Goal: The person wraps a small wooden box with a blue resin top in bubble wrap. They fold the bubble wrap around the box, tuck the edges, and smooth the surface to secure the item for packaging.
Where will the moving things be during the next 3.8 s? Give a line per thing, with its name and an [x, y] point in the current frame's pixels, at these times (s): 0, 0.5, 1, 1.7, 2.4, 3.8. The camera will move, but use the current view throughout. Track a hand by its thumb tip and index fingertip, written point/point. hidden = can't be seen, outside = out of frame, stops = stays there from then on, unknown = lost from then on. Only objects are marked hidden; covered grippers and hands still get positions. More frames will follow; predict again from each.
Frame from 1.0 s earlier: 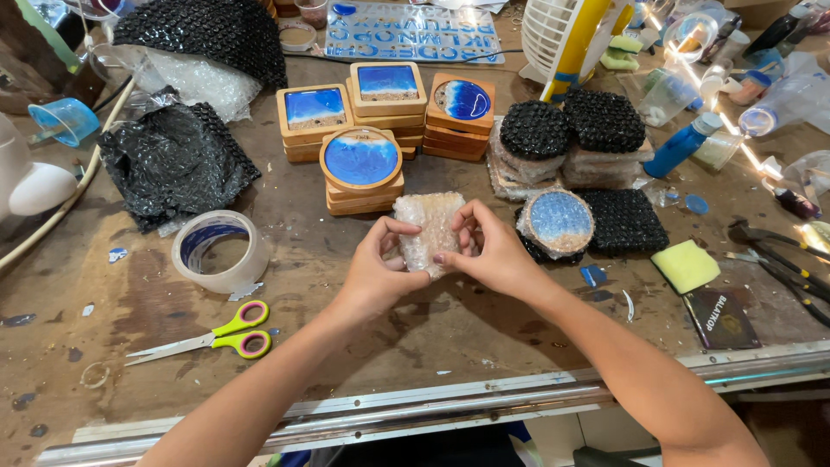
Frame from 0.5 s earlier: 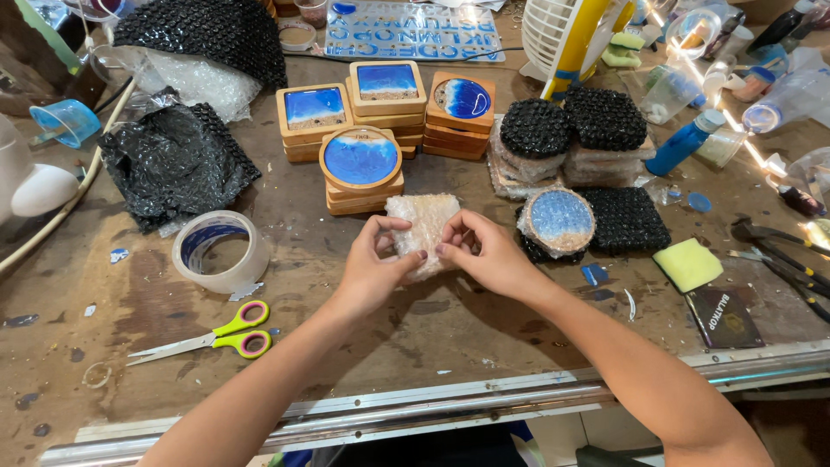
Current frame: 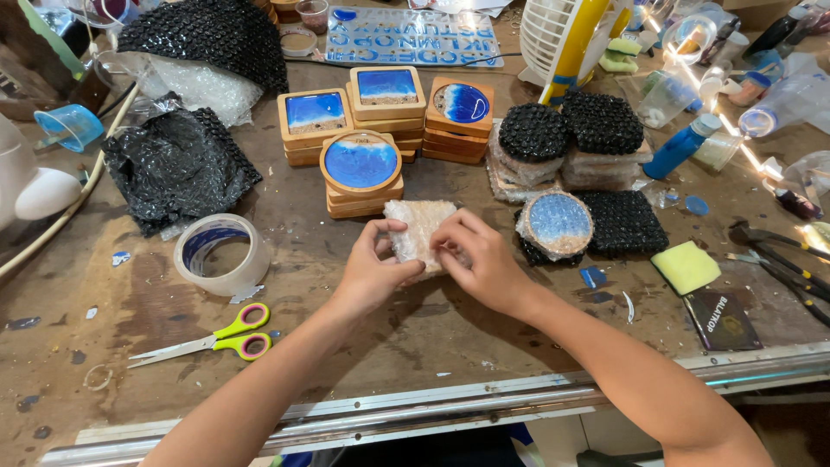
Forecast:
square wooden box with blue resin top in clear bubble wrap: [421, 237] [411, 233] [434, 224] [435, 241] [439, 265] [430, 240]
left hand: [421, 266]/[403, 231] [414, 237]/[389, 218] [404, 212]/[381, 192] [423, 248]/[406, 198] [429, 259]/[429, 226] [418, 244]/[410, 222]
right hand: [439, 248]/[432, 247] [419, 259]/[413, 227] [467, 216]/[470, 189] [458, 220]/[460, 183] [448, 219]/[446, 223] [436, 231]/[450, 206]

